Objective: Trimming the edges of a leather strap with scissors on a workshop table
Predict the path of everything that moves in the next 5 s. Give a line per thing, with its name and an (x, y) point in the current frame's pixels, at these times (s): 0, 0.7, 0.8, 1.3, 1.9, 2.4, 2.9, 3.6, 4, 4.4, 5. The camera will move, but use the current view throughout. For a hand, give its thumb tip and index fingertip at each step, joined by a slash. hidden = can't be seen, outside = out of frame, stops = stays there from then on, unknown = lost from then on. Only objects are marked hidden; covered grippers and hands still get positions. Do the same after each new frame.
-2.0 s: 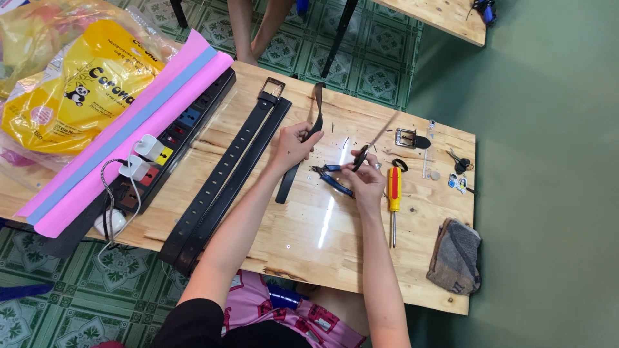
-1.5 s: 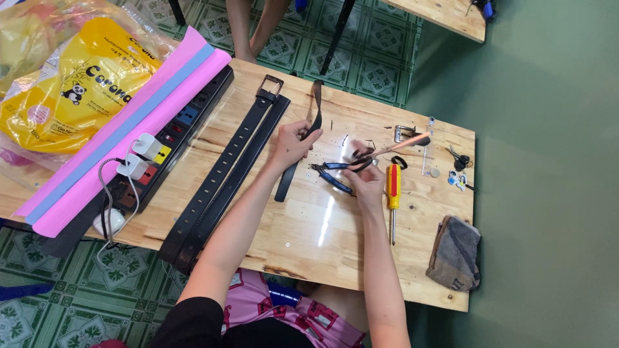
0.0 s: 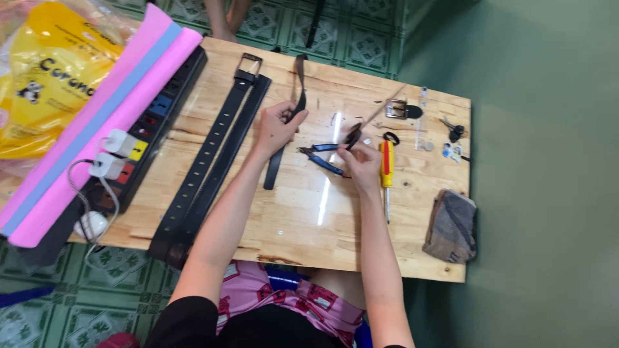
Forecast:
thin black leather strap: (298, 108) (297, 107) (298, 107) (297, 108) (301, 104) (297, 102) (296, 106) (321, 120) (313, 127) (294, 119) (291, 116)
large black-handled scissors: (366, 123) (364, 120) (357, 119) (375, 116) (365, 118) (367, 123) (364, 125) (358, 127) (361, 124) (351, 125) (331, 138)
left hand: (304, 112)/(302, 117) (304, 114)/(301, 119) (304, 114)/(302, 119) (302, 114)/(302, 115) (302, 108)/(305, 107) (304, 110)/(302, 106) (305, 112)/(290, 94) (322, 129)/(312, 127) (313, 132)/(310, 129) (295, 120)/(290, 97) (292, 117)/(292, 108)
right hand: (338, 150)/(342, 148) (341, 143)/(344, 150) (343, 144)/(345, 151) (355, 143)/(341, 149) (358, 139)/(347, 138) (350, 136)/(374, 130) (349, 137)/(370, 130) (343, 139)/(363, 130) (349, 137)/(370, 132) (343, 137)/(362, 129) (333, 153)/(338, 142)

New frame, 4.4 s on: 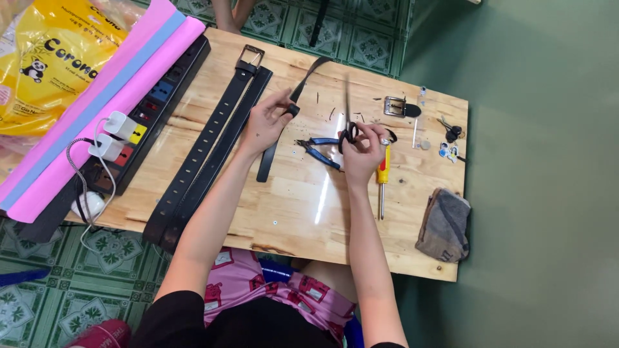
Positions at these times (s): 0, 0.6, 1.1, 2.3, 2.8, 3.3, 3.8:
thin black leather strap: (292, 110) (289, 107) (293, 110) (285, 105) (281, 101) (285, 104) (285, 105)
large black-handled scissors: (348, 118) (328, 130) (311, 135) (298, 144) (321, 138) (306, 142) (306, 143)
left hand: (293, 111)/(289, 88) (290, 108)/(290, 99) (296, 113)/(296, 104) (285, 106)/(283, 101) (281, 103)/(279, 95) (287, 106)/(285, 97) (287, 109)/(288, 98)
right hand: (340, 130)/(359, 123) (329, 145)/(335, 135) (304, 156)/(319, 144) (305, 165)/(310, 158) (314, 156)/(320, 150) (302, 164)/(311, 162) (307, 168)/(310, 161)

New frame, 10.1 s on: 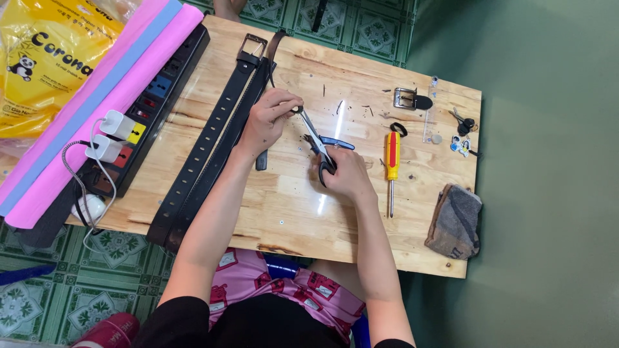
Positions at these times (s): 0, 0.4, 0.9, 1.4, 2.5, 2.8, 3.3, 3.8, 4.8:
left hand: (296, 107)/(302, 103) (296, 107)/(301, 101) (291, 100)/(293, 90) (292, 101)/(299, 94) (300, 105)/(300, 95) (295, 102)/(298, 91) (291, 103)/(300, 97) stops
right hand: (321, 171)/(320, 164) (317, 169)/(325, 163) (316, 164)/(325, 156) (309, 167)/(315, 163) (313, 161)/(322, 157) (307, 164)/(319, 160) (318, 171)/(325, 162) (317, 169)/(320, 159) (314, 161)/(320, 157)

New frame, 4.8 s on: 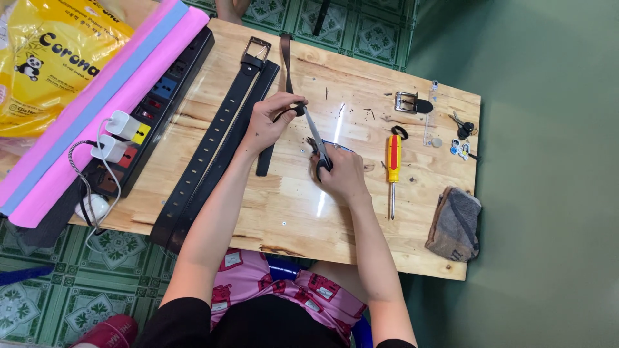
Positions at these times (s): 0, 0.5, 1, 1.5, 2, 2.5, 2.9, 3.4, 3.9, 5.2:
thin black leather strap: (298, 109) (297, 109) (298, 108) (298, 108) (298, 108) (298, 107) (299, 107) (291, 92) (305, 107) (300, 108)
large black-handled scissors: (318, 142) (315, 143) (321, 141) (314, 142) (314, 145) (318, 142) (314, 144) (330, 137) stops
blue-handled cutting pliers: (328, 147) (328, 147) (328, 147) (328, 147) (328, 147) (328, 147) (328, 147) (328, 147) (328, 147) (343, 139)
left hand: (299, 107)/(307, 97) (298, 106)/(306, 97) (298, 107)/(304, 96) (299, 108)/(305, 97) (299, 108)/(303, 96) (301, 109)/(303, 98) (301, 109)/(304, 98) (289, 96)/(293, 81) (307, 125)/(313, 113) (306, 112)/(305, 108)
right hand: (316, 163)/(322, 159) (318, 167)/(323, 162) (318, 158)/(322, 156) (315, 163)/(318, 160) (312, 167)/(318, 161) (308, 158)/(309, 154) (305, 163)/(308, 158) (322, 154)/(322, 150) (323, 153)/(322, 147) (322, 146)/(319, 139)

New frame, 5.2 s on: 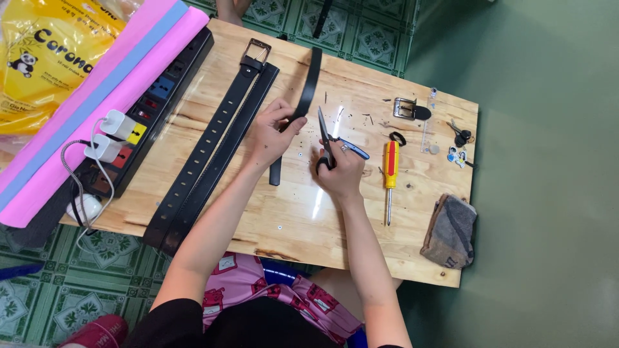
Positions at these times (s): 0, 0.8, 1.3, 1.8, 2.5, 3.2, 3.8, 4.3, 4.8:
thin black leather strap: (300, 112) (328, 129) (313, 123) (303, 114) (295, 105) stops
large black-handled scissors: (326, 141) (340, 133) (346, 131) (345, 133) (324, 142) (324, 138) (325, 141) stops
blue-handled cutting pliers: (343, 146) (331, 143) (334, 142) stops
left hand: (306, 117)/(306, 112) (321, 140)/(316, 138) (319, 129)/(307, 129) (310, 122)/(304, 120) (296, 106)/(303, 110) (294, 107)/(298, 111) stops
right hand: (322, 151)/(319, 144) (337, 143)/(340, 133) (339, 143)/(341, 132) (338, 141)/(339, 136) (330, 157)/(327, 146) (328, 153)/(329, 139) (326, 155)/(328, 142) (324, 157)/(327, 144) (325, 159)/(325, 146)

